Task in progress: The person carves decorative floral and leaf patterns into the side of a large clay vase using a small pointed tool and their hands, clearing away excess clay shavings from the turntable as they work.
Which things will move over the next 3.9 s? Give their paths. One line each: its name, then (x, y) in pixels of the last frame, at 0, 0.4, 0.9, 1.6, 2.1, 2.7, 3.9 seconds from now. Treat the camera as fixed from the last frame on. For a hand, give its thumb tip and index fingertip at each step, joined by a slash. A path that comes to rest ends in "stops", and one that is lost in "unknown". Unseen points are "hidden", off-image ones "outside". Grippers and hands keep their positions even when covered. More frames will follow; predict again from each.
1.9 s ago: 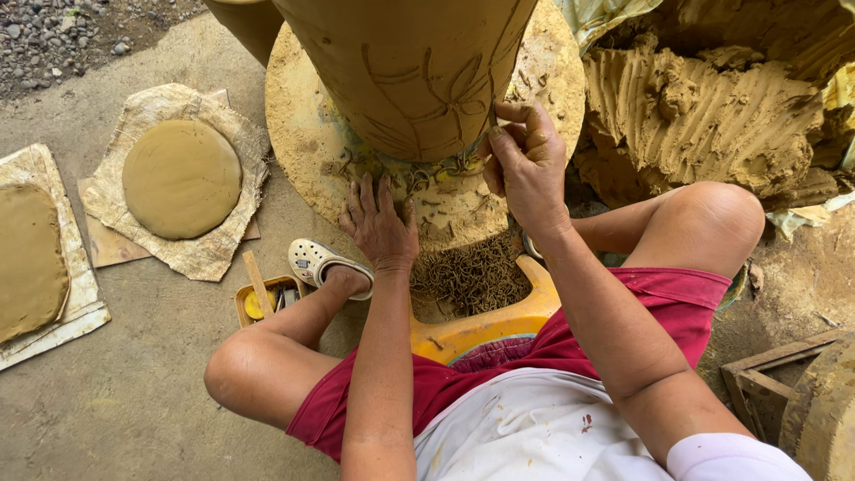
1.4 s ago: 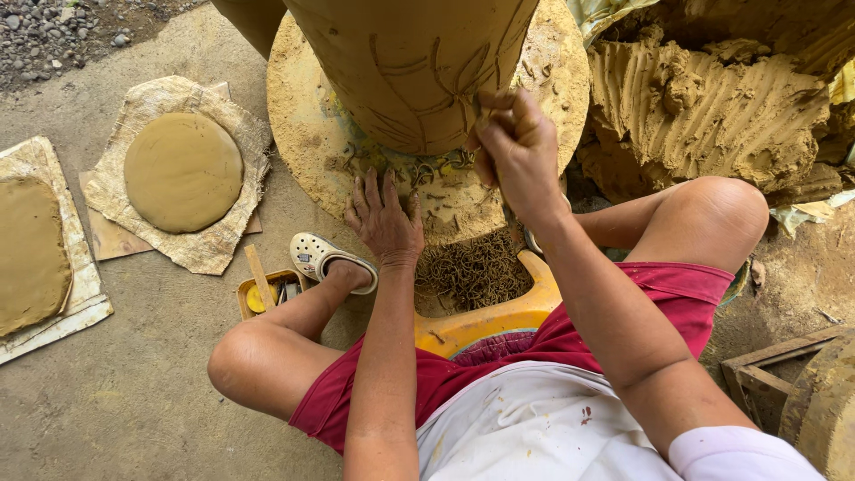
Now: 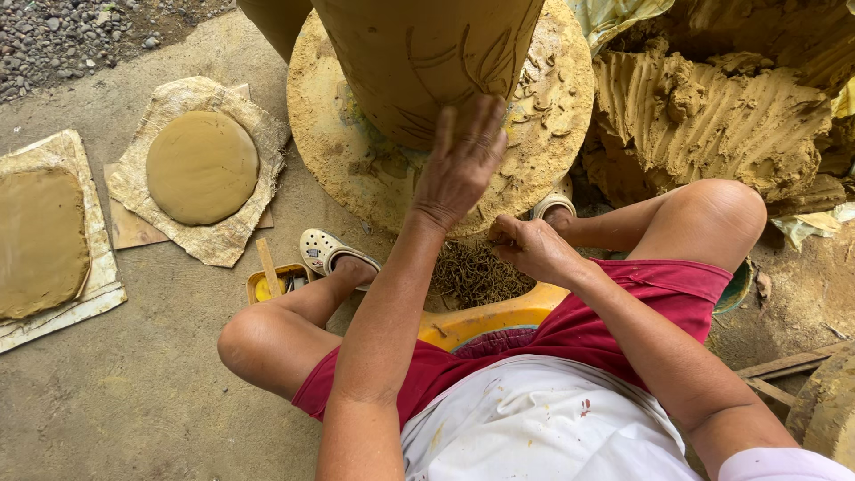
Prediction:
large carved clay vase: (427, 61) (423, 61) (422, 50) (421, 36) (418, 21) (434, 18) (434, 18)
round clay-covered turntable: (438, 118) (437, 118) (444, 110) (444, 110) (445, 108) (454, 106) (454, 106)
small pointed carving tool: (500, 240) (523, 217) (475, 174) (503, 157) (518, 134) (532, 125) (520, 126)
left hand: (485, 153)/(501, 134) (416, 202)/(385, 164) (459, 233)/(426, 180) (427, 194)/(390, 157) (456, 199)/(425, 159) (481, 204)/(452, 168) (475, 203)/(448, 165)
right hand: (495, 251)/(495, 235) (516, 223)/(508, 215) (464, 137)/(461, 119) (501, 100)/(501, 82) (521, 77)/(520, 57) (531, 57)/(531, 42) (528, 65)/(528, 49)

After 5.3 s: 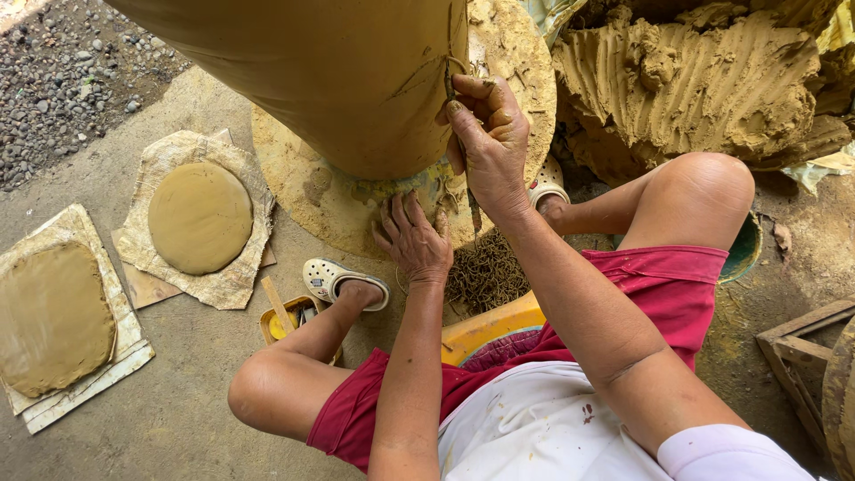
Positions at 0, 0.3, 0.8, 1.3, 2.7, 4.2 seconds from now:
small pointed carving tool: (462, 154) (453, 161) (448, 143) (462, 120) (506, 164) (470, 162)
left hand: (443, 219)/(409, 191) (445, 219)/(410, 191) (443, 219)/(409, 191) (439, 219)/(405, 191) (436, 220)/(403, 195) (468, 215)/(430, 189)
right hand: (457, 106)/(456, 85) (446, 113)/(447, 92) (440, 141)/(443, 115) (460, 128)/(459, 106) (487, 96)/(474, 83) (446, 68)/(441, 50)

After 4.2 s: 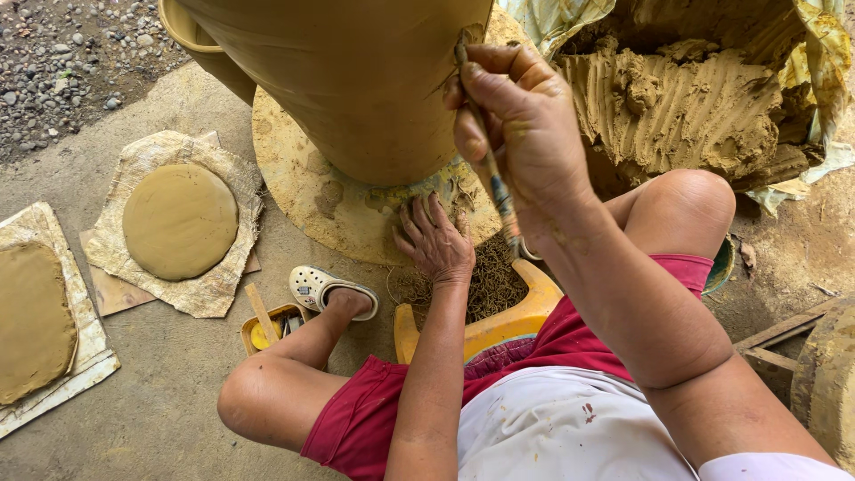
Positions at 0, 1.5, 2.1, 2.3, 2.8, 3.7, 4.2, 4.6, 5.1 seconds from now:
large carved clay vase: (361, 73) (361, 73) (360, 75) (358, 79) (368, 96) (384, 113) (391, 121) stops
round clay-covered turntable: (398, 144) (398, 144) (406, 142) (402, 141) (407, 146) (404, 155) (400, 155) (391, 158) (388, 159)
small pointed carving tool: (490, 158) (489, 157) (510, 254) (515, 272) (531, 292) (534, 256) (543, 238) (537, 240) (488, 192)
left hand: (466, 220)/(430, 193) (467, 223)/(433, 193) (418, 224)/(404, 204) (385, 224)/(371, 205) (406, 239)/(382, 213) (423, 234)/(377, 211) (395, 226)/(345, 218) (386, 222)/(344, 221) (371, 218)/(324, 211)
right hand: (476, 67)/(469, 51) (477, 78)/(463, 67) (478, 217)/(469, 200) (488, 242)/(470, 211) (497, 279)/(472, 246) (511, 235)/(504, 214) (522, 226)/(504, 206) (480, 213)/(472, 194) (437, 175)/(428, 166)

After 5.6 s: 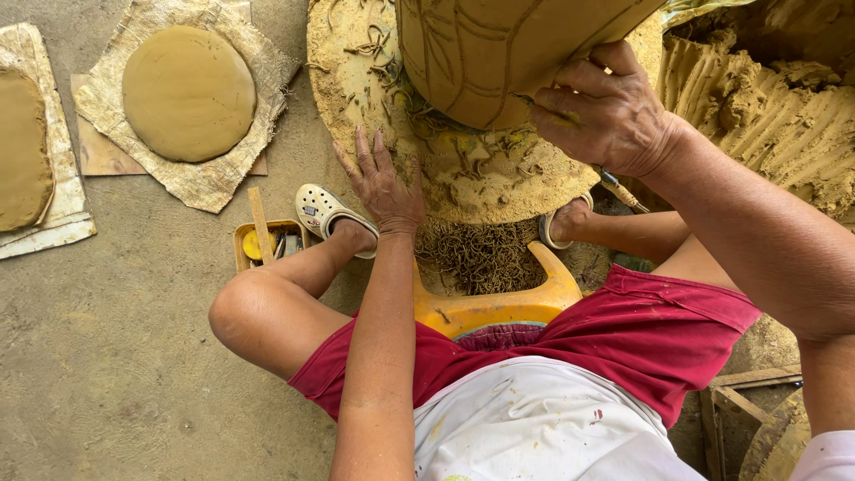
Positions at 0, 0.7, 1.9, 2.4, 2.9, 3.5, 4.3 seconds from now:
small pointed carving tool: (590, 160) (615, 167) (592, 173) (617, 165) (583, 167) (579, 155) (632, 149)
right hand: (544, 125)/(538, 113) (580, 136)/(573, 115) (548, 119)/(554, 127) (581, 135)/(579, 119) (533, 129)/(540, 117) (555, 124)/(540, 111) (574, 82)/(579, 85)

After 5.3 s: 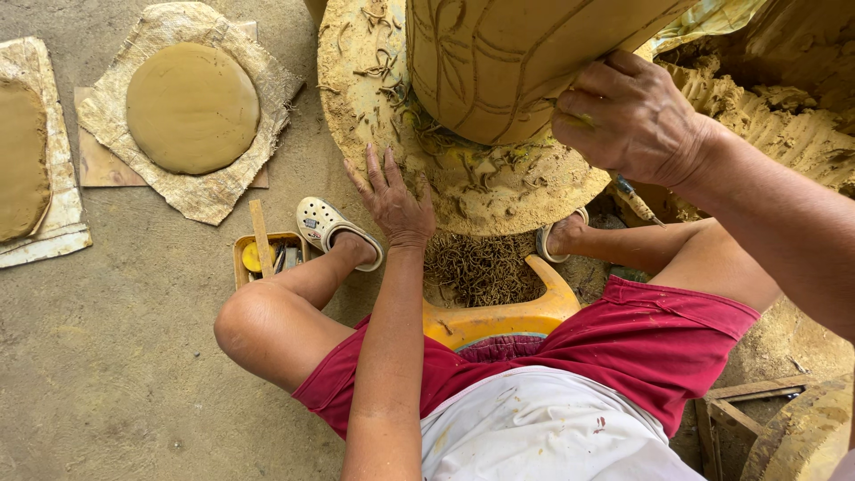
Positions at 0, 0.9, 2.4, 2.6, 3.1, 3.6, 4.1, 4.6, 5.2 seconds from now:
small pointed carving tool: (608, 171) (644, 227) (568, 159) (575, 157) (586, 152) (579, 152) (574, 146) (570, 149) (574, 154)
left hand: (425, 176)/(383, 147) (428, 168)/(385, 144) (473, 190)/(430, 137) (479, 183)/(421, 142) (482, 178)/(440, 147) (480, 179)/(439, 149) stops
right hand: (555, 133)/(573, 120) (579, 163)/(580, 160) (548, 142)/(554, 134) (553, 134)/(555, 128) (565, 133)/(566, 130) (558, 129)/(558, 126) (560, 129)/(558, 124) (563, 142)/(562, 143) (557, 152)/(558, 147)

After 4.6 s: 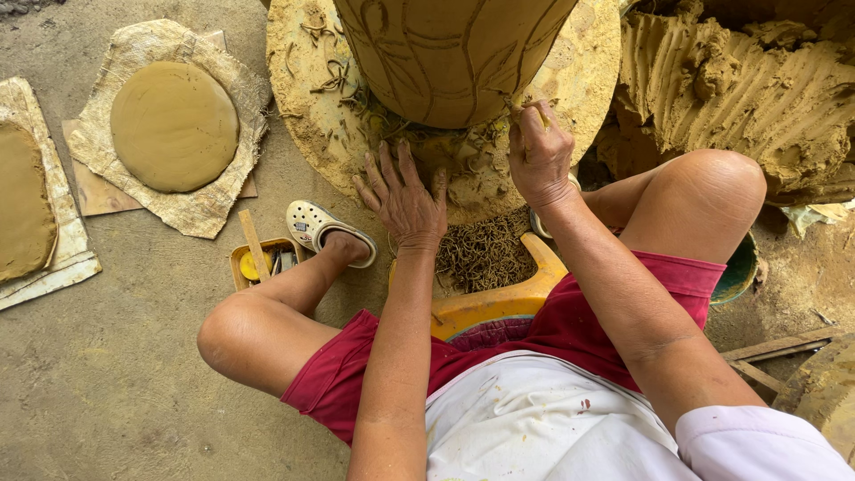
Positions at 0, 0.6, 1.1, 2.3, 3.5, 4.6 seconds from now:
large carved clay vase: (449, 56) (449, 56) (449, 56) (461, 47) (452, 33) (434, 20)
small pointed carving tool: (529, 127) (528, 134) (522, 123) (516, 215) (670, 206) (643, 152)
left hand: (442, 169)/(401, 143) (445, 175)/(399, 147) (445, 172)/(400, 145) (455, 176)/(433, 176) (466, 187)/(452, 193) (423, 170)/(378, 143)
right hand: (521, 120)/(519, 122) (512, 133)/(509, 129) (508, 129)/(504, 125) (505, 216)/(500, 210) (640, 168)/(607, 152) (622, 160)/(630, 149)

